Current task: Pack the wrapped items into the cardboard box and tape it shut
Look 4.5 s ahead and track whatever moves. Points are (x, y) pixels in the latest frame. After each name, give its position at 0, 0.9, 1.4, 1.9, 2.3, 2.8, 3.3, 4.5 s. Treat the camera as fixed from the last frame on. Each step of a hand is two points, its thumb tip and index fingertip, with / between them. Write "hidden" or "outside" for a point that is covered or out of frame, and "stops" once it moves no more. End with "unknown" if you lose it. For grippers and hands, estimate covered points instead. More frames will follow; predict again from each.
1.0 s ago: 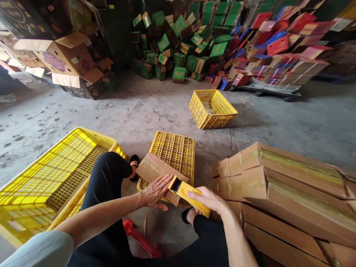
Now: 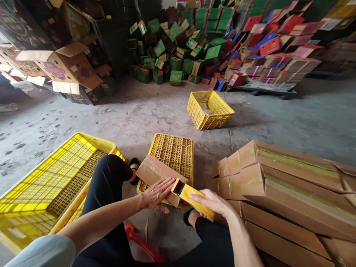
yellow tape dispenser: (193, 200) (199, 203) (203, 205) (206, 208) (205, 209) (206, 211) (214, 216) (219, 217)
left hand: (169, 214)/(176, 183) (174, 217)/(180, 185) (176, 220)/(182, 188) (176, 217)/(183, 188) (177, 218)/(184, 189) (179, 219)/(185, 190) (178, 218)/(185, 190) (176, 213)/(198, 186)

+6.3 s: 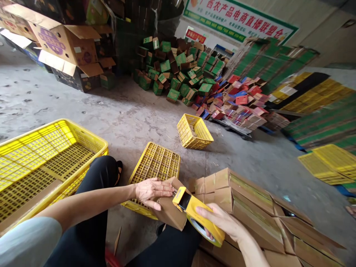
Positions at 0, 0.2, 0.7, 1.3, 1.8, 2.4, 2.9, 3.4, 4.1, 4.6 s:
left hand: (159, 213)/(174, 195) (159, 212)/(173, 196) (162, 212)/(174, 195) (161, 219)/(177, 195) (162, 221)/(175, 195) (164, 223)/(179, 197) (166, 226)/(179, 197) (168, 229)/(183, 199) (168, 223)/(181, 197) (168, 223)/(181, 195)

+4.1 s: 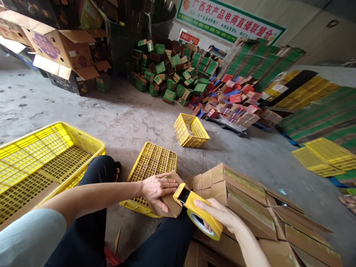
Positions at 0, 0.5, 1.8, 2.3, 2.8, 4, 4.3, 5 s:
yellow tape dispenser: (198, 210) (196, 210) (201, 221) hidden hidden (202, 227) (202, 227) (208, 238)
left hand: (165, 216)/(177, 191) (166, 216)/(178, 189) (169, 222)/(181, 194) (170, 223)/(181, 196) (169, 222)/(180, 196) (172, 224)/(182, 197) (171, 226)/(182, 196) (172, 229)/(183, 201)
right hand: (193, 201)/(198, 214) (191, 200)/(196, 214) (199, 211)/(199, 225) unknown

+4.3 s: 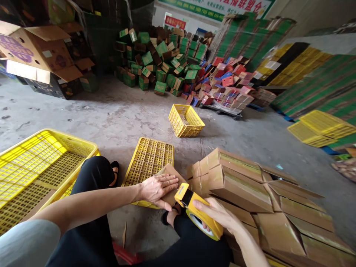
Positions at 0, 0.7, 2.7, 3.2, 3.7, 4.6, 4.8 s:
small brown cardboard box: (169, 187) (168, 189) (138, 173) (142, 182) (146, 193) (147, 188) (147, 189)
yellow tape dispenser: (199, 211) (204, 220) hidden (150, 191) (144, 183) (147, 182) (148, 184)
left hand: (169, 214)/(178, 185) (170, 216)/(180, 189) (123, 150)/(130, 159) unknown
right hand: (192, 199)/(198, 207) (197, 208)/(199, 217) unknown

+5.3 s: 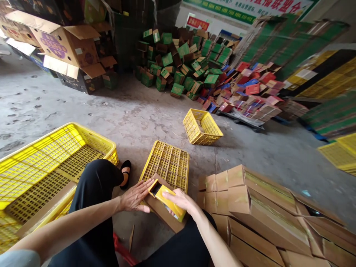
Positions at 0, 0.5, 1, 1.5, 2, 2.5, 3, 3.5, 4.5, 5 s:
small brown cardboard box: (164, 202) (166, 203) (168, 203) (167, 204) (168, 204) (168, 204) (168, 205) (168, 204) (169, 205) (170, 207)
yellow tape dispenser: (168, 201) (170, 200) (172, 202) (174, 205) (174, 205) (178, 206) (178, 208) (181, 211) (182, 212) (187, 219)
left hand: (149, 212)/(156, 183) (150, 211)/(156, 183) (154, 213)/(160, 184) (153, 210)/(159, 185) (156, 213)/(162, 186) (156, 211)/(161, 186) (158, 218)/(164, 188) (157, 216)/(164, 187) (160, 217)/(167, 190) (163, 222)/(170, 193)
right hand: (164, 192)/(166, 202) (166, 192)/(168, 200) (169, 194)/(171, 203) (171, 197)/(173, 204) (171, 196)/(174, 204) (175, 198)/(178, 207) (174, 199)/(177, 207) (176, 201)/(180, 210) (179, 205)/(182, 214) (184, 211)/(186, 218)

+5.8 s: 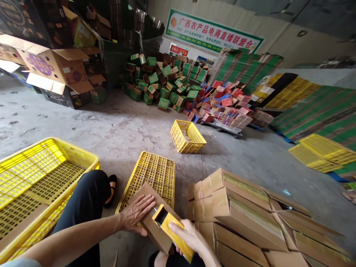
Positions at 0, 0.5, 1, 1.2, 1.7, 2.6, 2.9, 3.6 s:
yellow tape dispenser: (174, 232) (174, 233) (178, 235) (179, 237) (176, 238) (181, 246) (181, 250) (186, 255)
left hand: (146, 236)/(156, 203) (147, 241)/(159, 207) (146, 241)/(159, 206) (148, 242)/(160, 209) (146, 234)/(161, 208) (150, 243)/(163, 209) (150, 245)/(163, 212) (151, 243)/(164, 212)
right hand: (169, 221)/(174, 229) (169, 222)/(174, 230) (172, 225)/(178, 233) (173, 224)/(178, 233) (172, 222)/(177, 232) (177, 231)/(180, 245) (177, 234)/(180, 248) (181, 239)/(186, 253)

